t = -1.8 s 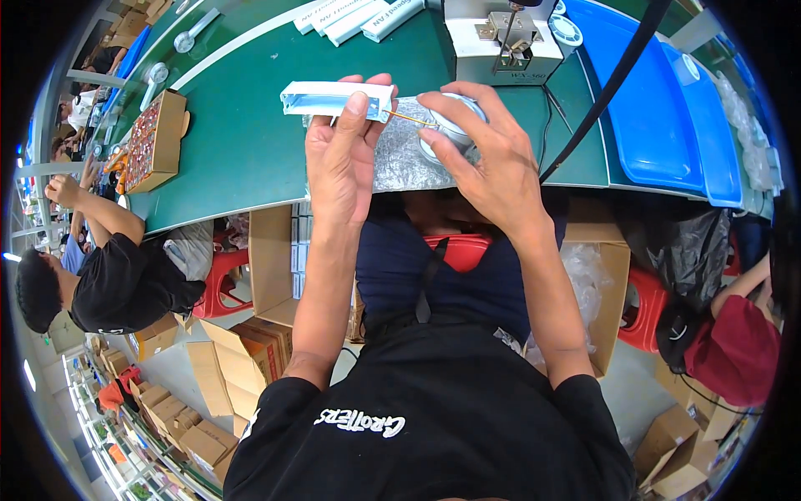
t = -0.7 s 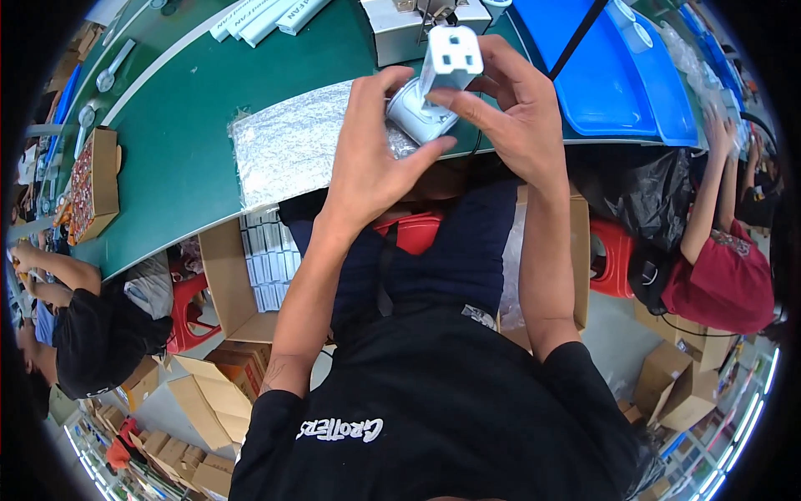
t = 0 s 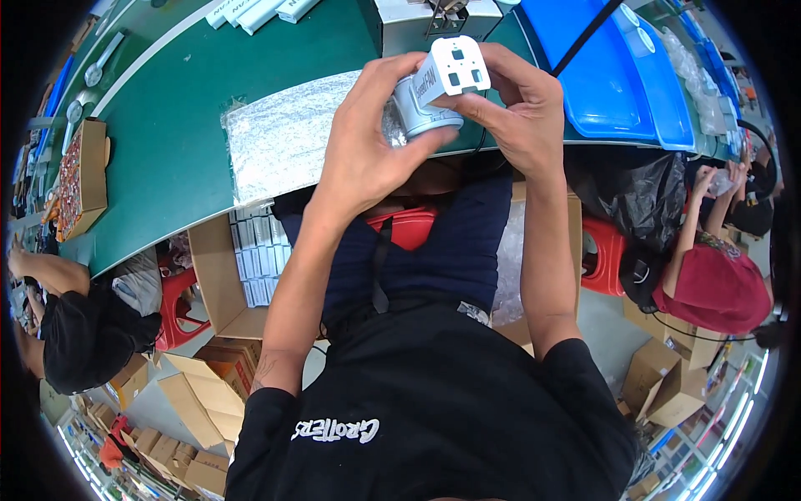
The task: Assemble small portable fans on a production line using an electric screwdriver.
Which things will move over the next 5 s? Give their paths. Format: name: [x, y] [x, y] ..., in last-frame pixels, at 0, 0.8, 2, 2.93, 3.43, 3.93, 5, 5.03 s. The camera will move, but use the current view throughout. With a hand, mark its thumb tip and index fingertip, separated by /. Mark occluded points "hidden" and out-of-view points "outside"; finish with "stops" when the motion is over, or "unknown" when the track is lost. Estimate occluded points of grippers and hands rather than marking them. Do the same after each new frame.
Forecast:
light blue fan handle: [448, 73] [380, 39] [387, 33] [394, 49] [393, 46] [402, 46] stops
light blue round fan head: [424, 109] [379, 83] [380, 82] [386, 90] [391, 91] stops
left hand: [445, 135]/[429, 68] [402, 100]/[377, 49] [406, 99]/[372, 51] [409, 109]/[378, 57] [411, 111]/[385, 58] stops

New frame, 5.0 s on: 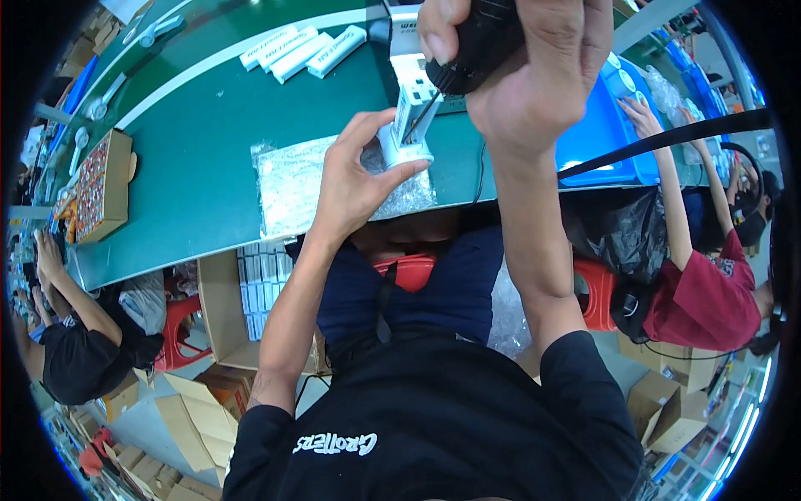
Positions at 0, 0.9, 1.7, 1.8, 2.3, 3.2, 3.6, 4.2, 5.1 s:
light blue fan handle: [413, 108] [413, 111] [415, 106] [416, 107] [416, 107] [408, 90] [178, 37] [188, 32] [188, 32]
light blue round fan head: [404, 148] [405, 148] [406, 146] [407, 147] [406, 147] [400, 141] [215, 41] [218, 16] [218, 16]
black electric screwdriver: [486, 40] hidden [496, 38] [494, 41] [485, 46] outside [481, 14] stops
light blue round fan head: [503, 58] [503, 58] [503, 58] [503, 58] [503, 58] [503, 58] [503, 58] [503, 58] [462, 269]
left hand: [425, 168]/[401, 118] [423, 168]/[402, 119] [428, 165]/[400, 114] [427, 164]/[399, 114] [427, 165]/[400, 114] [411, 151]/[384, 103] [203, 38]/[215, 34] [205, 58]/[204, 52] [325, 88]/[311, 67]

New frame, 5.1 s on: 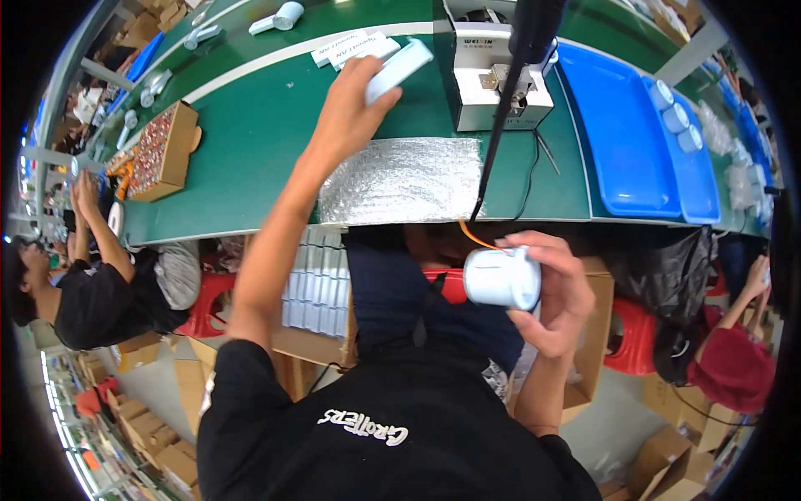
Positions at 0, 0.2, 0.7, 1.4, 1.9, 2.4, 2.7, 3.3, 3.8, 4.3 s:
light blue fan handle: [398, 70] [373, 133] [386, 176] [393, 182] [388, 179] [413, 174] [433, 133] [445, 172] [438, 149] [435, 280]
light blue round fan head: [502, 278] [463, 256] [475, 229] [468, 240] [432, 234] [412, 198] [417, 183] [417, 184] [419, 187] [412, 180]
left hand: [394, 93]/[382, 72] [390, 151]/[363, 117] [388, 196]/[387, 160] [389, 201]/[393, 164] [363, 189]/[385, 160] [394, 150]/[438, 133] [400, 179]/[396, 109] [430, 210]/[411, 154] [432, 205]/[419, 156] [430, 201]/[426, 163]
right hand: [514, 313]/[535, 246] [472, 294]/[494, 225] [506, 246]/[501, 184] [503, 253]/[489, 201] [443, 254]/[455, 193] [414, 194]/[441, 130] [414, 163]/[420, 125] [437, 191]/[434, 143] [441, 205]/[456, 130] [459, 276]/[459, 257]

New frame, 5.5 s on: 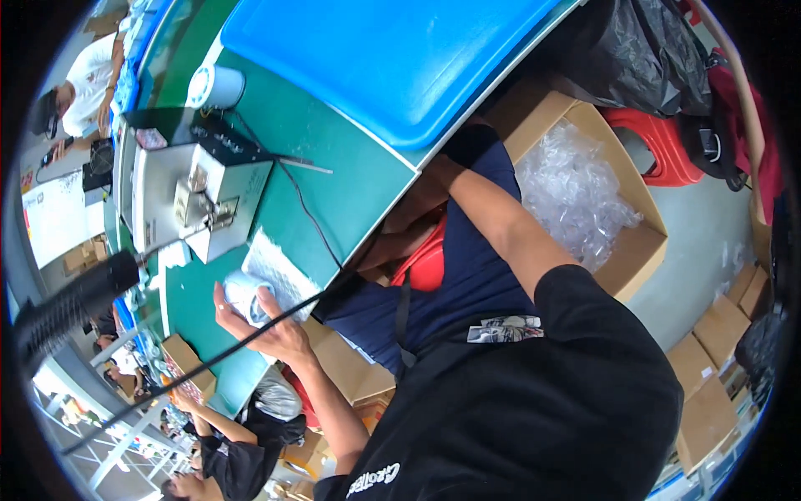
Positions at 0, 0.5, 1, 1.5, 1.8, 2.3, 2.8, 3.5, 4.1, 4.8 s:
light blue fan handle: hidden hidden hidden hidden hidden hidden hidden [494, 212] [354, 320] [212, 300]
light blue round fan head: [248, 298] [232, 327] [258, 333] [275, 344] [275, 345] [280, 351] [269, 319] [252, 297] [246, 310] [250, 310]
left hand: [258, 286]/[218, 286] [241, 312]/[206, 312] [270, 324]/[224, 328] [291, 329]/[240, 338] [293, 330]/[241, 341] [296, 334]/[248, 346] [285, 310]/[236, 310] [277, 285]/[229, 276] [273, 305]/[226, 292] [274, 307]/[229, 291]
right hand: [381, 143]/[374, 129] [411, 203]/[416, 205] [300, 172]/[304, 166] [262, 205]/[260, 198] [277, 203]/[274, 196] [322, 190]/[318, 183] [417, 169]/[411, 159] [508, 208]/[497, 190] [353, 347]/[338, 319] [229, 321]/[200, 307]

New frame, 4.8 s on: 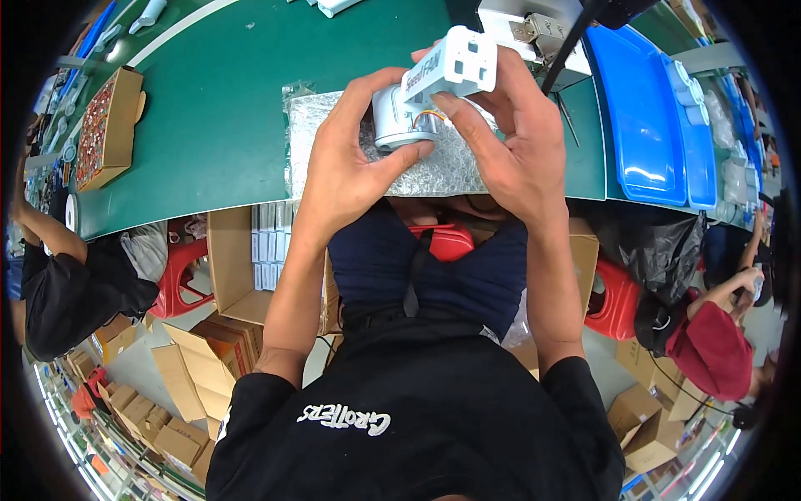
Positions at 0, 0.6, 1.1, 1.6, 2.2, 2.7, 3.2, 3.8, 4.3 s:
light blue fan handle: [448, 68] [532, 103] [458, 93] [448, 95] [455, 90] [464, 92] [380, 30] [284, 55] [284, 55]
light blue round fan head: [403, 119] [404, 114] [403, 116] [404, 120] [404, 119] [406, 125] [352, 96] [215, 82] [215, 82]
light blue fan handle: [340, 5] [340, 5] [340, 5] [340, 5] [340, 5] [340, 5] [340, 5] outside outside
light blue round fan head: [571, 14] [571, 14] [571, 14] [571, 14] [571, 14] [571, 14] [571, 14] [571, 14] [640, 25]
left hand: [424, 148]/[403, 79] [427, 150]/[409, 79] [429, 149]/[413, 74] [433, 154]/[417, 74] [426, 151]/[410, 72] [431, 158]/[413, 91] [382, 114]/[347, 62] [336, 14]/outside [320, 15]/[320, 2]
right hand: [437, 103]/[443, 52] [493, 134]/[542, 63] [452, 124]/[460, 70] [449, 122]/[450, 67] [445, 127]/[444, 69] [437, 118]/[431, 71] [448, 147]/[473, 86] [629, 50]/[627, 42] [617, 35]/[633, 8]

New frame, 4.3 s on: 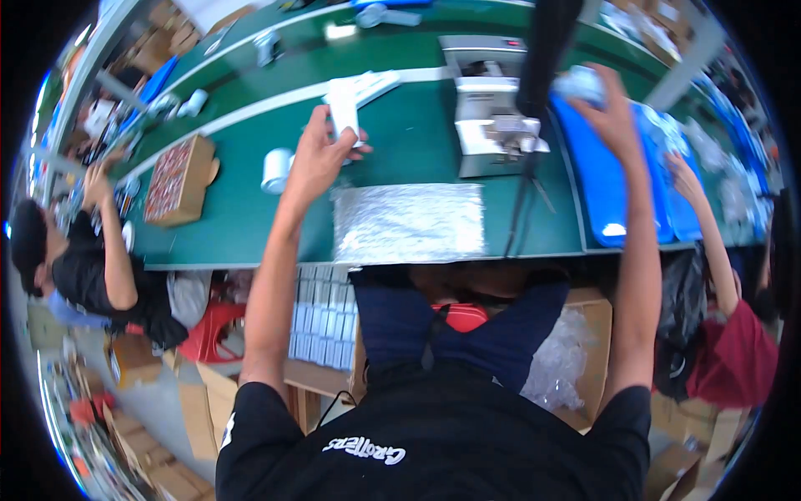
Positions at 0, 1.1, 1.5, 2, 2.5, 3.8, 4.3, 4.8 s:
light blue round fan head: [277, 170] [277, 170] [277, 170] [277, 170] [277, 170] [268, 130] [283, 128] [283, 128]
light blue fan handle: [344, 113] [403, 172] [443, 168] [460, 185] [463, 194] [330, 157] stops
light blue round fan head: [579, 85] [440, 217] [441, 217] [436, 210] [437, 214] [294, 170] stops
large blue plastic tray: [607, 175] [607, 175] [607, 175] [607, 175] [607, 175] [614, 172] [631, 187] [715, 171]
left hand: [347, 130]/[346, 118] [408, 195]/[409, 156] [444, 204]/[447, 162] [457, 235]/[434, 175] [455, 239]/[448, 188] [264, 130]/[273, 112] [192, 203]/[187, 159] [194, 186]/[199, 75]
right hand: [571, 102]/[579, 70] [416, 238]/[453, 196] [438, 195]/[445, 144] [440, 204]/[451, 162] [443, 217]/[449, 172] [619, 242]/[623, 237] [682, 264]/[686, 253] [724, 229]/[722, 224]

